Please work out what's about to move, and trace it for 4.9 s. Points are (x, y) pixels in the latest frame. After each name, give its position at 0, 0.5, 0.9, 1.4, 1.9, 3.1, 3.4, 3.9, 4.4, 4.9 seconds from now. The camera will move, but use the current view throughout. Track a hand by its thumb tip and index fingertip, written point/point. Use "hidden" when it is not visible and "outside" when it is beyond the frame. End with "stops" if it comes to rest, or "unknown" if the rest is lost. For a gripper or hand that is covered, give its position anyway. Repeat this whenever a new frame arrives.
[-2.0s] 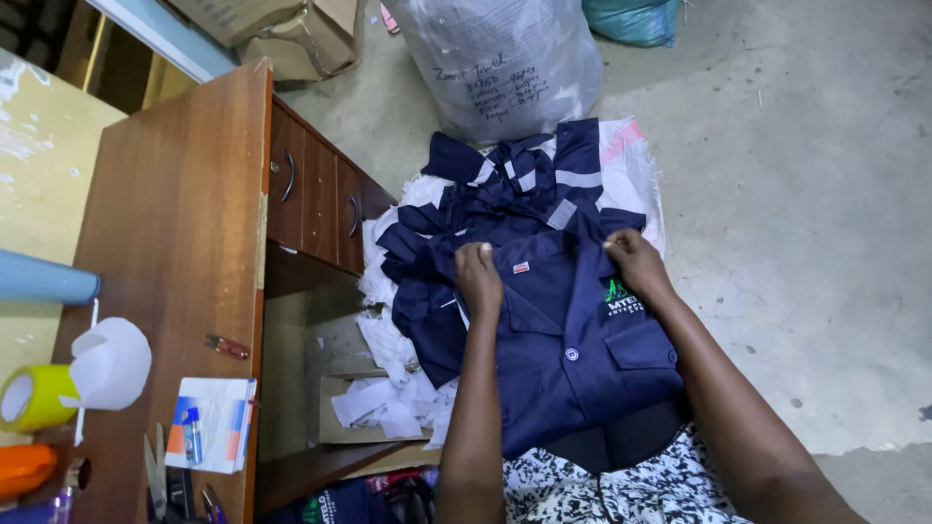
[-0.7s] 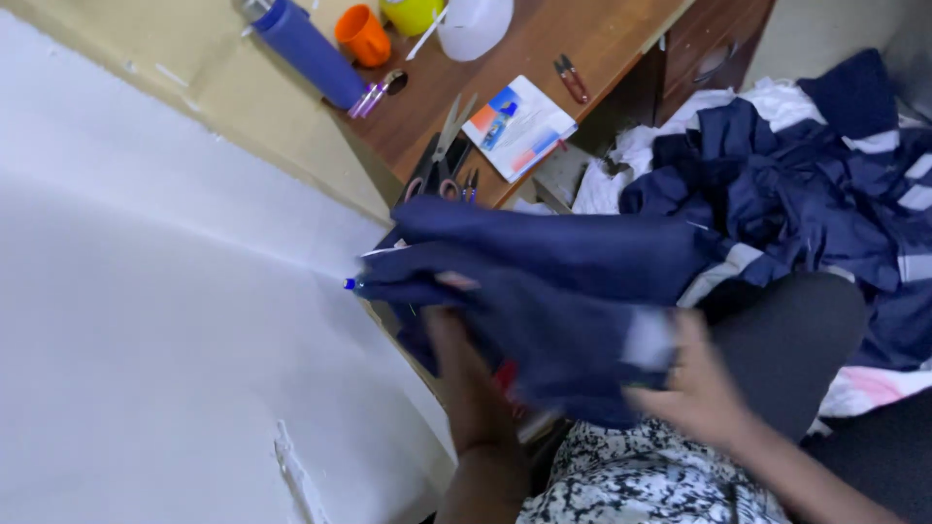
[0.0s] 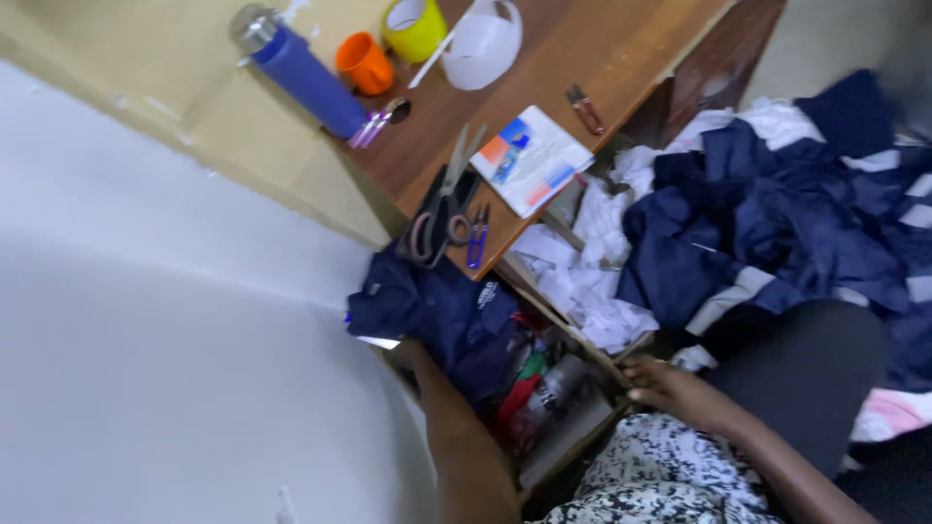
navy work jacket with logo: (434, 313) (510, 309) stops
navy work jacket with logo: (714, 255) (714, 255) (746, 261) (923, 287) (808, 339) outside outside outside outside (868, 402)
left hand: (378, 346)/(353, 363) (690, 320)/(693, 320) (783, 298)/(784, 302) (842, 313)/(831, 301) (721, 292)/(718, 265) (840, 417)/(797, 407) outside/(899, 455) outside (926, 419)/outside (588, 266)/(593, 250)
right hand: (628, 395)/(620, 369) (761, 374)/(753, 366) (784, 382)/(773, 379) (911, 365)/(854, 359) (910, 359)/(917, 336) outside outside outside outside/(893, 513) outside

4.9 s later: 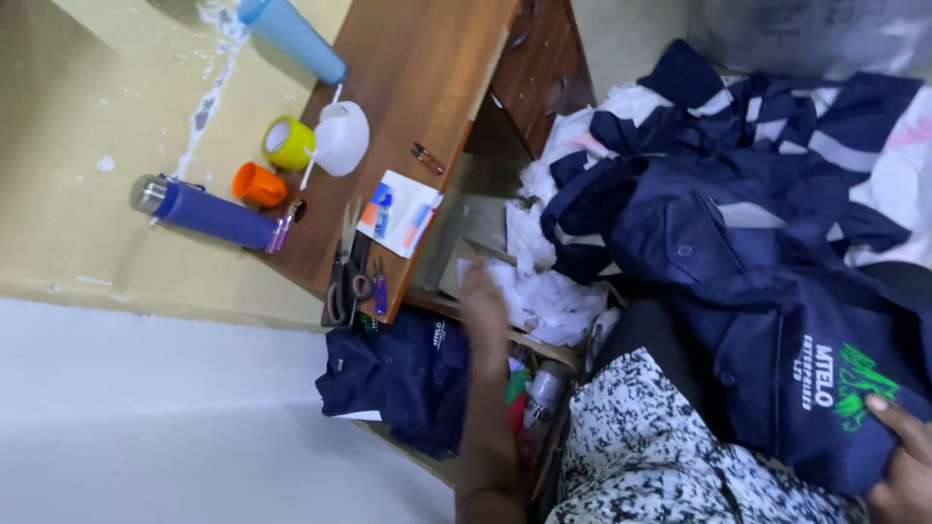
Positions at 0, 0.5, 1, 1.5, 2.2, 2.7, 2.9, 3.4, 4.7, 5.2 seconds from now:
navy work jacket with logo: (743, 298) (754, 297) (728, 285) (721, 290) (726, 289) (727, 290) (720, 291) (727, 291) stops
purple thread snips: (380, 290) (398, 281) (751, 371) (753, 377) (761, 382) (766, 374) (766, 375) (762, 378) (765, 375) (749, 374)
left hand: (484, 275)/(485, 260) (397, 289)/(397, 275) (763, 382)/(781, 340) (756, 393)/(778, 372) (759, 391)/(785, 377) (766, 387)/(796, 382) (764, 385)/(794, 384) (766, 389)/(794, 380) (772, 386)/(792, 371) (767, 397)/(784, 377)
right hand: (872, 394)/(869, 381) (862, 388)/(848, 379) (833, 389)/(819, 379) (851, 385)/(799, 376) (849, 378)/(828, 388) (851, 379)/(823, 382) (852, 386)/(824, 386) (848, 389)/(835, 396) (843, 392)/(809, 385) (809, 393)/(798, 376)

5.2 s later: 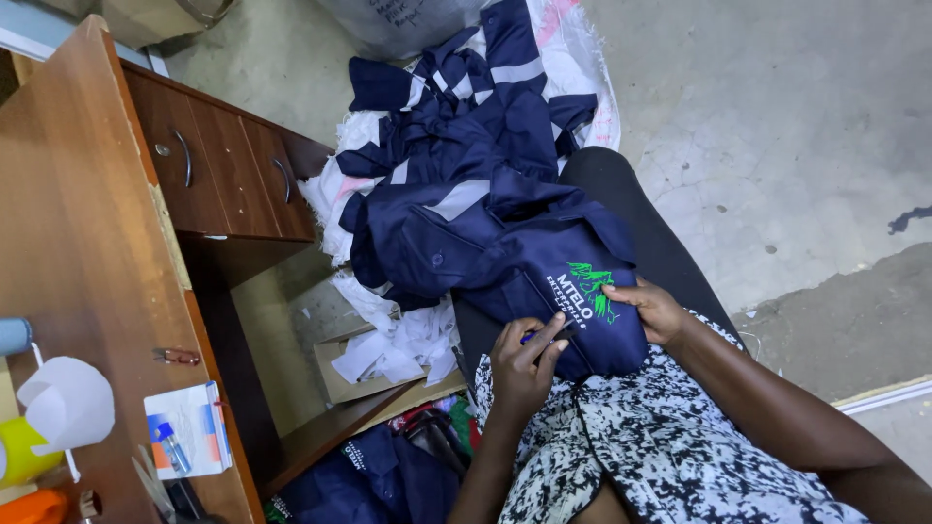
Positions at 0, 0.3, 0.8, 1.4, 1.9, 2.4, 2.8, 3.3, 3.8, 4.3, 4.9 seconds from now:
navy work jacket with logo: (502, 259) (501, 257) (502, 258) (503, 258) (503, 257) (503, 258) (501, 258) (501, 258) (538, 260) (543, 312) (539, 310)
purple thread snips: (539, 336) (539, 333) (550, 331) (544, 329) (544, 330) (542, 332) (543, 331) (540, 333) (544, 406) (568, 446) (558, 434)
left hand: (564, 339)/(563, 315) (564, 336)/(563, 311) (565, 332)/(561, 312) (564, 327)/(564, 309) (562, 328)/(564, 312) (562, 333)/(559, 310) (569, 331)/(566, 309) (560, 327)/(559, 310) (580, 415)/(573, 393) (586, 443)/(585, 410) (578, 433)/(582, 401)
right hand: (601, 291)/(588, 282) (603, 286)/(592, 279) (604, 284)/(594, 278) (604, 284)/(594, 278) (605, 285)/(593, 275) (607, 291)/(595, 272) (605, 290)/(594, 273) (605, 290)/(595, 276) (668, 338)/(655, 306) (670, 367)/(625, 332) (654, 383)/(625, 322)

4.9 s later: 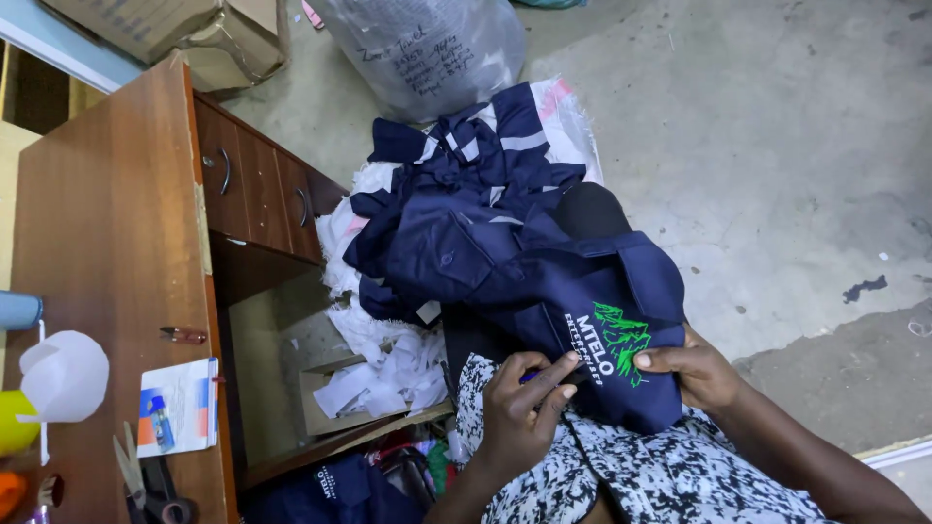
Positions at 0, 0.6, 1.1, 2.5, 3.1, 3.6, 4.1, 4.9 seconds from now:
purple thread snips: (550, 384) (545, 368) (535, 371) (556, 379) (555, 374) (541, 379) (540, 378) (543, 366)
left hand: (568, 385)/(572, 352) (562, 370)/(554, 345) (558, 365)/(563, 348) (577, 375)/(576, 350) (572, 372)/(569, 344) (561, 374)/(555, 343) (562, 372)/(558, 340) (557, 365)/(554, 341)
right hand: (634, 361)/(610, 315) (625, 361)/(606, 332) (628, 356)/(612, 330) (621, 346)/(616, 312) (618, 346)/(611, 316) (627, 345)/(606, 317) (628, 350)/(608, 324) (627, 357)/(612, 339)

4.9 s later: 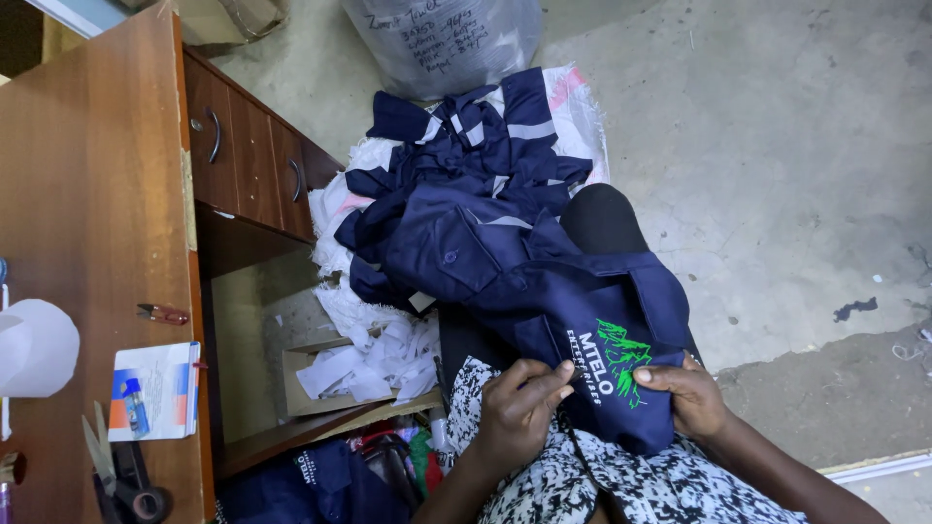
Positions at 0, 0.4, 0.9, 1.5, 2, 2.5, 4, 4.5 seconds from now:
left hand: (567, 385)/(569, 364) (566, 384)/(567, 362) (564, 388)/(564, 361) (562, 382)/(565, 362) (563, 380)/(565, 361) (557, 384)/(555, 358) stops
right hand: (635, 377)/(618, 355) (639, 374)/(613, 338) (643, 358)/(619, 333) (643, 363)/(622, 324) (643, 362)/(623, 326) (643, 360)/(620, 331) (641, 364)/(621, 325) (642, 365)/(625, 325)

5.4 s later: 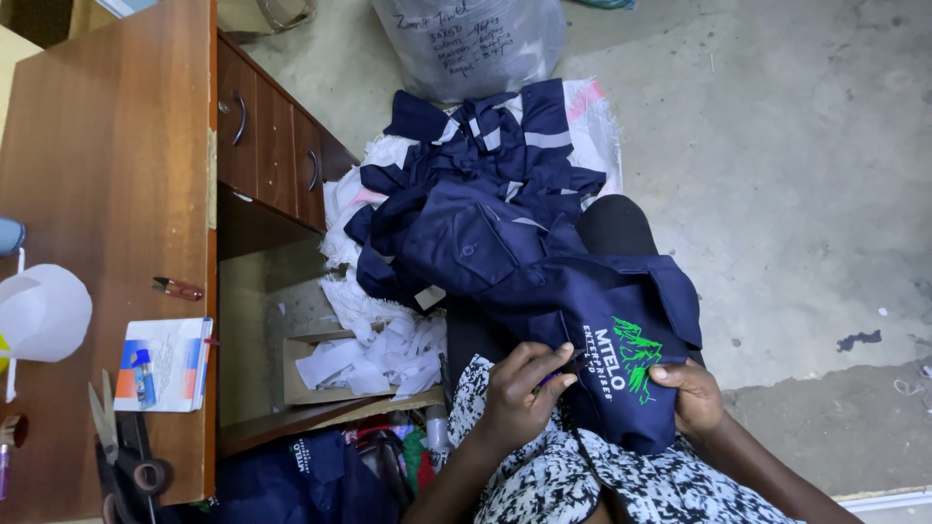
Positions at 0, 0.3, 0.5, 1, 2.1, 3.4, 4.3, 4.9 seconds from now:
purple thread snips: (549, 378) (571, 370) (555, 368) (553, 357) (558, 357) (554, 370) (554, 361) (564, 357)
left hand: (571, 374)/(568, 347) (572, 374)/(577, 353) (570, 370)/(567, 346) (569, 355)/(568, 334) (567, 356)/(573, 338) (575, 367)/(577, 340) (569, 364)/(575, 337) (575, 359)/(583, 345)
right hand: (650, 372)/(623, 329) (649, 374)/(619, 335) (644, 383)/(617, 337) (646, 388)/(622, 352) (645, 385)/(622, 350) (646, 380)/(624, 348) (645, 378)/(619, 338) (642, 373)/(618, 348)

